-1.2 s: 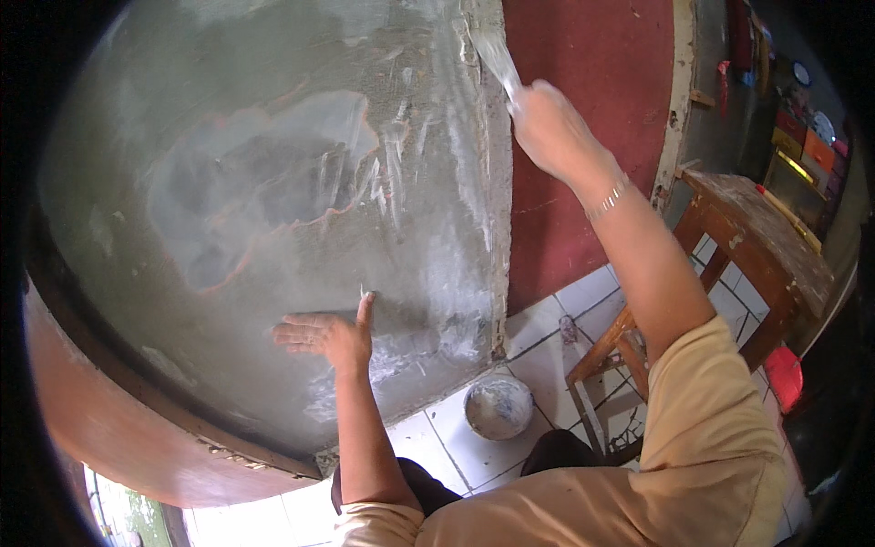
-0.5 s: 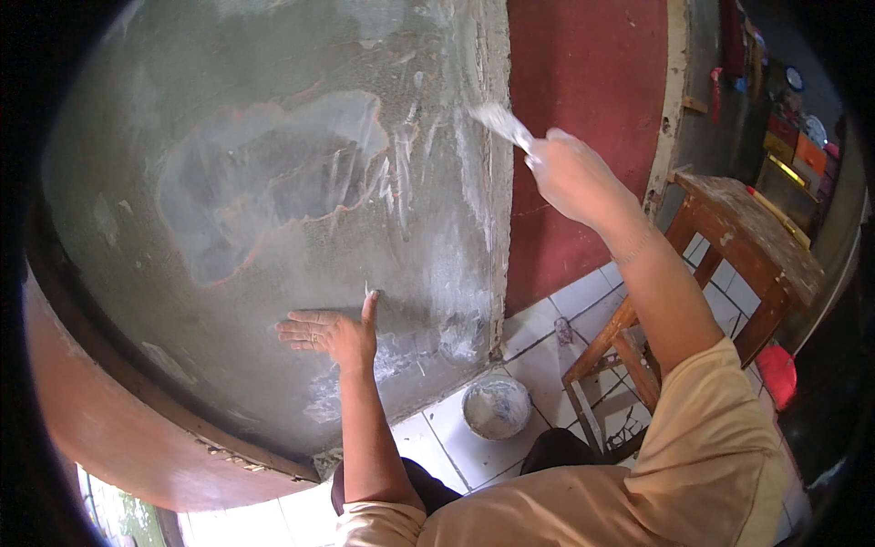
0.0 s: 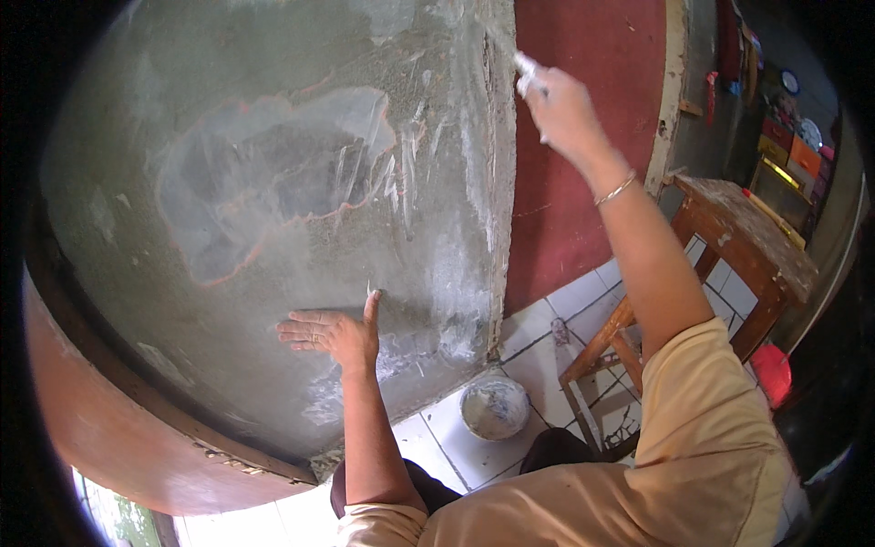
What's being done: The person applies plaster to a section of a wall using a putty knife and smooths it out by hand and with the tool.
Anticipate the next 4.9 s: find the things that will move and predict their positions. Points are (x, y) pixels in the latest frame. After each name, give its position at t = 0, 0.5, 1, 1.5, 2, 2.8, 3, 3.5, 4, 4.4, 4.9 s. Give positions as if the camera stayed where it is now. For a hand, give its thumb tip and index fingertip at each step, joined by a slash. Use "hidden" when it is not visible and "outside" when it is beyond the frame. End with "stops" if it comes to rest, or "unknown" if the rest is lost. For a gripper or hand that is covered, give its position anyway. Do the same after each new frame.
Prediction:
plaster-covered putty knife: (521, 62) (535, 139) (503, 110) (539, 82) (531, 122) (516, 221) (523, 279) (486, 217) (501, 150) (518, 301) (535, 96)
right hand: (526, 90)/(525, 81) (547, 180)/(541, 169) (523, 148)/(520, 139) (556, 112)/(550, 114) (549, 148)/(552, 155) (526, 255)/(526, 246) (533, 298)/(527, 279) (478, 255)/(484, 228) (517, 200)/(512, 177) (529, 325)/(525, 310) (555, 127)/(554, 127)

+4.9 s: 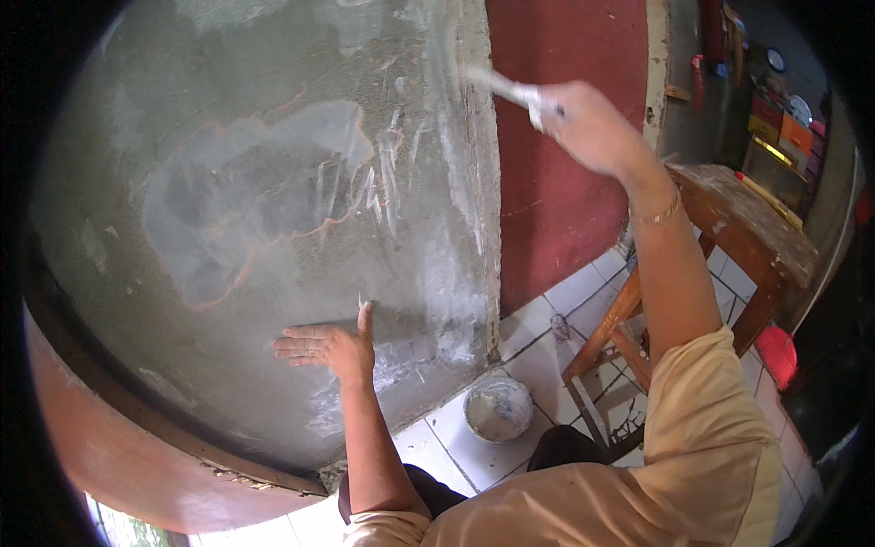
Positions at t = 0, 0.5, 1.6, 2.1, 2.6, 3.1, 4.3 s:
plaster-covered putty knife: (515, 92) (494, 122) (519, 1) (504, 114) outside (500, 127) outside
right hand: (538, 123)/(537, 123) (525, 150)/(531, 152) (536, 25)/(541, 33) (532, 131)/(537, 136) outside (520, 164)/(516, 156) outside

